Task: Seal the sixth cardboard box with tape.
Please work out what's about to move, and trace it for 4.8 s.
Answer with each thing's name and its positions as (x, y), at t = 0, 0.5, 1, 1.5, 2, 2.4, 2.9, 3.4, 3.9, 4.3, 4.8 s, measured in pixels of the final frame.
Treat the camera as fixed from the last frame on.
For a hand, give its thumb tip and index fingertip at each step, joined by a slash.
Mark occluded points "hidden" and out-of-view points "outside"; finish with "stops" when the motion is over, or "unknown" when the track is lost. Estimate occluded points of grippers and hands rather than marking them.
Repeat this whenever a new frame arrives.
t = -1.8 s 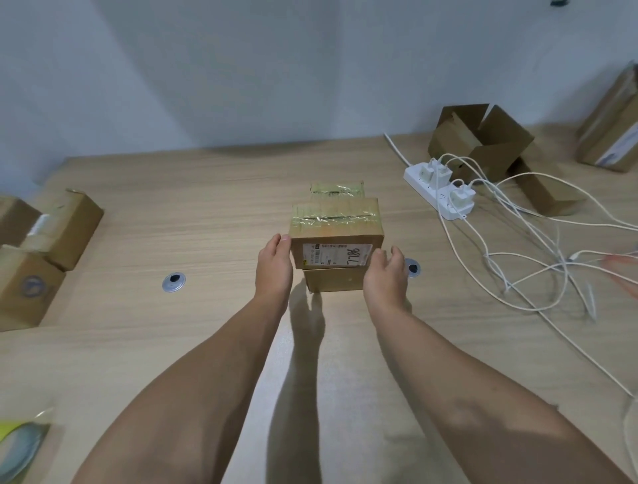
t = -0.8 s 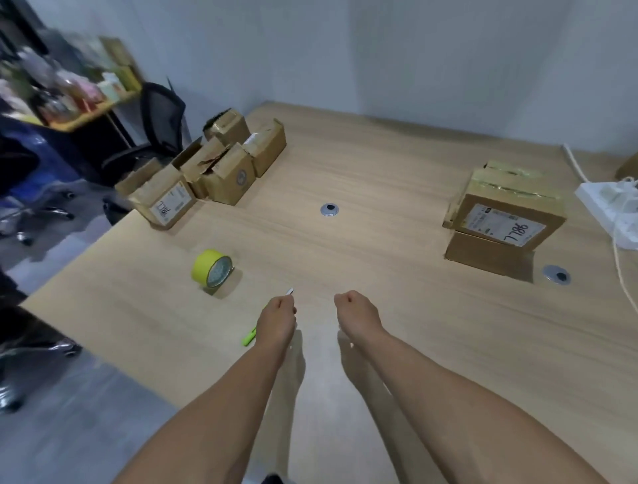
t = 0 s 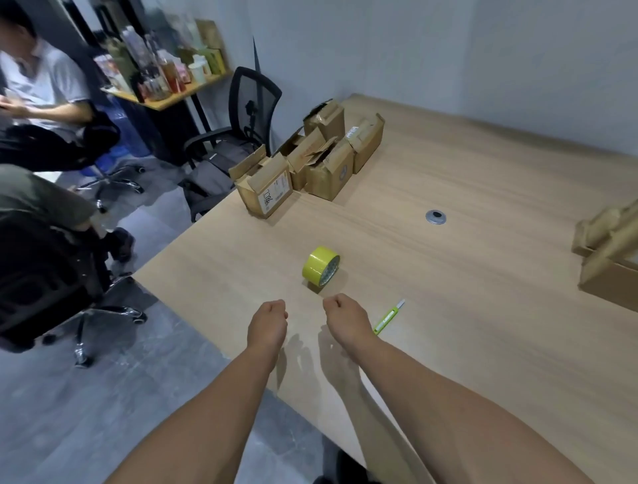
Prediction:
small cardboard box: (263, 185) (263, 185) (263, 185) (263, 185) (265, 188) (265, 208) (255, 269) (268, 309) (367, 338) (432, 342) (441, 315)
left hand: (277, 302)/(285, 309) (267, 279)/(273, 283) (238, 230)/(243, 238) (232, 183)/(241, 190) (238, 186)/(248, 193) (238, 213)/(245, 212) (224, 279)/(234, 279) (235, 307)/(246, 312) (336, 329)/(351, 341) (401, 330)/(414, 342) (414, 307)/(430, 321)
right hand: (330, 300)/(331, 315) (310, 269)/(309, 283) (277, 226)/(272, 235) (281, 190)/(279, 193) (272, 184)/(276, 195) (275, 210)/(277, 216) (270, 274)/(273, 275) (290, 318)/(287, 316) (398, 368)/(377, 355) (468, 368)/(436, 358) (473, 334)/(452, 327)

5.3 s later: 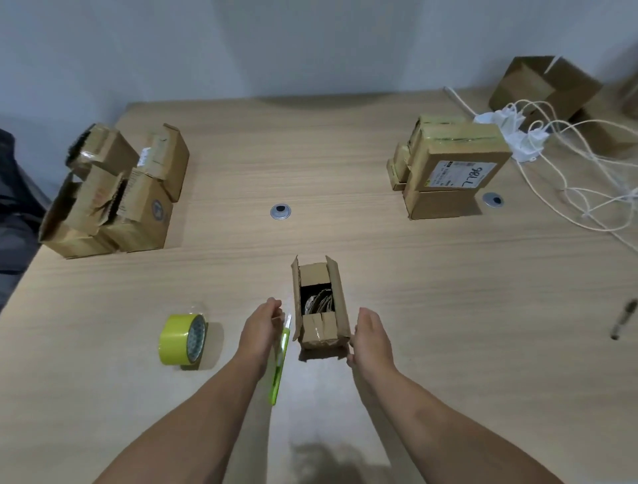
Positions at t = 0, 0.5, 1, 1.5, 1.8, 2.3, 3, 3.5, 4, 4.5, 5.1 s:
small cardboard box: (320, 307) (318, 305) (280, 308) (287, 305) (289, 301) (289, 301) (289, 301) (289, 301) (289, 301) (289, 301) (282, 305)
yellow-green tape roll: (183, 339) (183, 339) (183, 339) (183, 339) (183, 339) (183, 339) (186, 341) (184, 344) (185, 348) (182, 336) (193, 314)
left hand: (276, 298)/(289, 307) (277, 260)/(293, 267) (226, 296)/(239, 306) (235, 292)/(249, 304) (224, 305)/(234, 314) (195, 388)/(200, 385) (164, 308)/(167, 318) (180, 317)/(175, 321) (178, 319)/(183, 319) (178, 302)/(182, 300) (194, 278)/(198, 278)
right hand: (362, 310)/(349, 319) (368, 307)/(352, 317) (335, 276)/(317, 286) (343, 278)/(325, 284) (342, 323)/(334, 335) (242, 358)/(243, 367) (212, 315)/(208, 324) (205, 322)/(202, 325) (198, 321)/(196, 319) (191, 301)/(185, 302) (249, 295)/(241, 278)

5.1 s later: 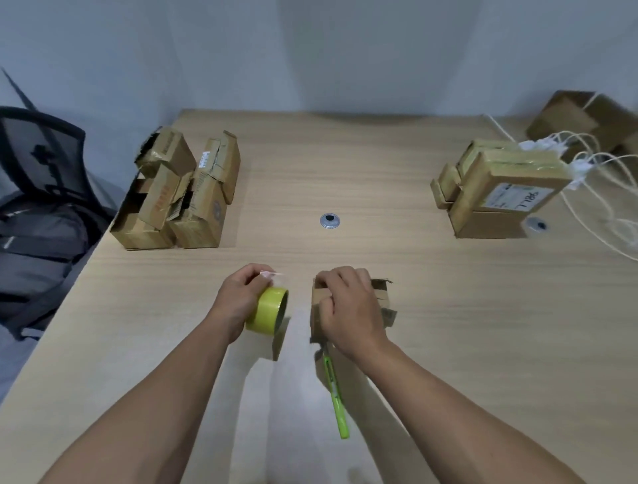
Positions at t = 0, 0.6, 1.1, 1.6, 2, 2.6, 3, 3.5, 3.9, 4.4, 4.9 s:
small cardboard box: (348, 309) (344, 309) (359, 315) (377, 315) (376, 320) (376, 320) (376, 320) (376, 320) (375, 322) (366, 319) (366, 311)
yellow-green tape roll: (267, 310) (303, 298) (361, 308) (358, 302) (368, 302) (365, 306) (369, 305) (371, 306) (371, 304) (385, 297) (349, 297)
left hand: (270, 275)/(275, 276) (324, 264)/(328, 271) (385, 286)/(388, 291) (378, 285)/(385, 291) (391, 286)/(394, 292) (398, 294)/(390, 294) (399, 297)/(391, 293) (399, 299)/(389, 292) (410, 277)/(400, 278) (392, 292)/(373, 301) (358, 283)/(339, 294)
right hand: (333, 295)/(321, 279) (364, 300)/(358, 298) (375, 302)/(369, 301) (392, 298)/(393, 297) (407, 288)/(403, 306) (402, 299)/(410, 314) (402, 307)/(403, 316) (413, 285)/(411, 284) (399, 301)/(391, 301) (398, 316)/(389, 272) (397, 319)/(385, 275)

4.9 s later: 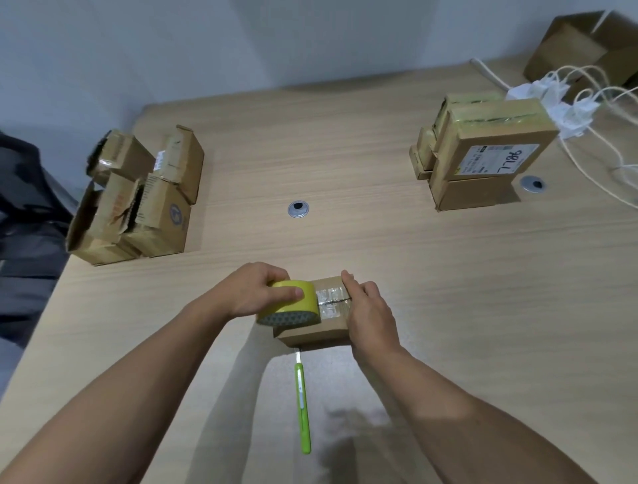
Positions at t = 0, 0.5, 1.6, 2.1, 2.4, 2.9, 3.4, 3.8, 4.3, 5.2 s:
small cardboard box: (322, 312) (313, 318) (311, 311) (310, 310) (312, 309) (315, 300) (313, 300) (323, 300) (323, 299) (321, 289)
yellow-green tape roll: (290, 304) (295, 304) (242, 312) (246, 319) (258, 319) (264, 291) (289, 274) (325, 272) (320, 273) (270, 279)
left hand: (301, 288)/(284, 300) (309, 291)/(291, 301) (265, 291)/(238, 303) (266, 303)/(245, 316) (272, 306)/(256, 321) (266, 276)/(268, 286) (293, 256)/(292, 267) (338, 251)/(322, 266) (325, 248)/(309, 271) (296, 256)/(269, 264)
right hand: (361, 315)/(346, 268) (326, 280)/(322, 287) (329, 280)/(330, 285) (328, 279)/(329, 284) (332, 277)/(329, 283) (351, 274)/(344, 277) (353, 276)/(346, 282) (356, 250)/(343, 253) (347, 252)/(341, 270) (349, 254)/(344, 269)

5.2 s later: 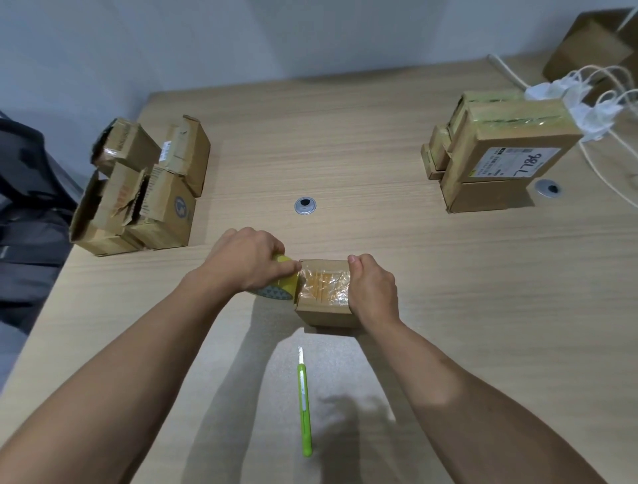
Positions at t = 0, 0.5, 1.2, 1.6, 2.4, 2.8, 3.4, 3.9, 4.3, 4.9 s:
small cardboard box: (328, 291) (328, 291) (315, 287) (315, 308) (320, 311) (317, 312) (312, 300) (302, 303) (305, 295) (315, 306)
yellow-green tape roll: (276, 279) (278, 286) (268, 274) (311, 281) (340, 281) (336, 281) (299, 279) (300, 279) (283, 275) (277, 287)
left hand: (304, 257)/(275, 264) (299, 268)/(271, 279) (271, 252)/(273, 265) (313, 259)/(304, 277) (352, 259)/(338, 273) (351, 264)/(333, 275) (316, 265)/(298, 270) (317, 268)/(295, 270) (303, 262)/(286, 259) (287, 271)/(266, 284)
right hand: (357, 255)/(351, 271) (357, 255)/(351, 274) (354, 257)/(345, 275) (368, 279)/(364, 291) (344, 274)/(338, 270) (343, 293)/(335, 275) (347, 272)/(337, 275) (332, 266)/(327, 272) (330, 268)/(326, 276) (333, 275)/(332, 287)

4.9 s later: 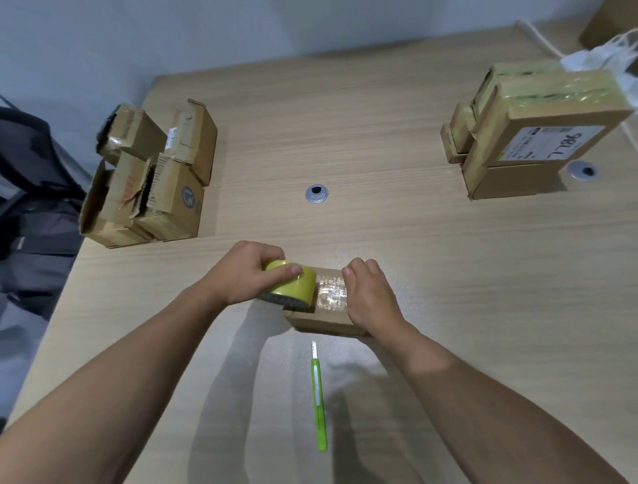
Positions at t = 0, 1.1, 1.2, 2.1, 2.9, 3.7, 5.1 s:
small cardboard box: (329, 301) (331, 304) (336, 304) (350, 303) stops
yellow-green tape roll: (289, 284) (276, 301) (281, 304) (301, 310) (290, 308) stops
green utility knife: (318, 398) (318, 398) (318, 398) (318, 398) (318, 398) (267, 337) (247, 326)
left hand: (299, 268)/(278, 280) (291, 286)/(273, 299) (295, 287)/(282, 300) (296, 284)/(306, 288) (255, 338)/(267, 344) (259, 338)/(267, 336) (250, 316)/(244, 322)
right hand: (347, 269)/(346, 281) (352, 272)/(349, 282) (361, 271)/(356, 275) (332, 269)/(333, 276) stops

